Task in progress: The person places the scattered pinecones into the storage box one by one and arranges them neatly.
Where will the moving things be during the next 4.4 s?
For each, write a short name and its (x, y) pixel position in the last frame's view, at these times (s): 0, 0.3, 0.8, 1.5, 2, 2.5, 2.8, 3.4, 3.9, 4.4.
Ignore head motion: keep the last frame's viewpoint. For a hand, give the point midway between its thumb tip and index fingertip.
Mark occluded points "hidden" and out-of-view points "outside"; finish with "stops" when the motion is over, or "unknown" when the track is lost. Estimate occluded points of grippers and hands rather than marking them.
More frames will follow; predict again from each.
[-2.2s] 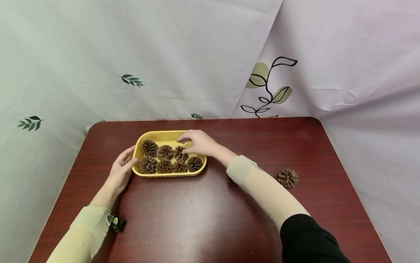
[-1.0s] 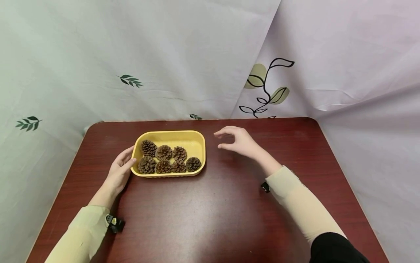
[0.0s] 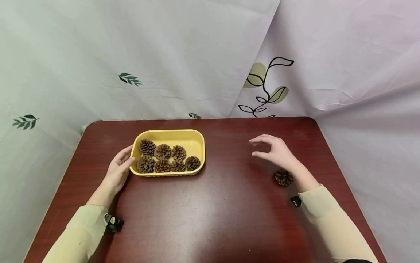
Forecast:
brown pinecone: (283, 178) (283, 178) (283, 178) (283, 178) (284, 176) (284, 175) (282, 175) (268, 167) (256, 161) (243, 156)
right hand: (249, 148) (258, 152) (273, 161) (282, 173) (282, 176) (282, 175) (280, 174) (267, 166) (253, 159) (239, 154)

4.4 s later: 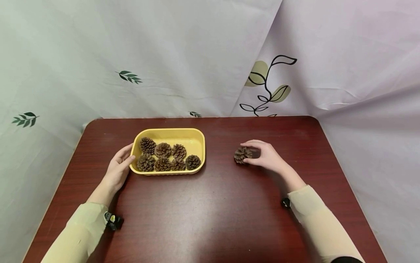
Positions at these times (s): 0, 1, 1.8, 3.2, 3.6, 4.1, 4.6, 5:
brown pinecone: (243, 156) (215, 143) (194, 141) (192, 145) stops
right hand: (240, 154) (210, 141) (188, 139) (186, 146) unknown

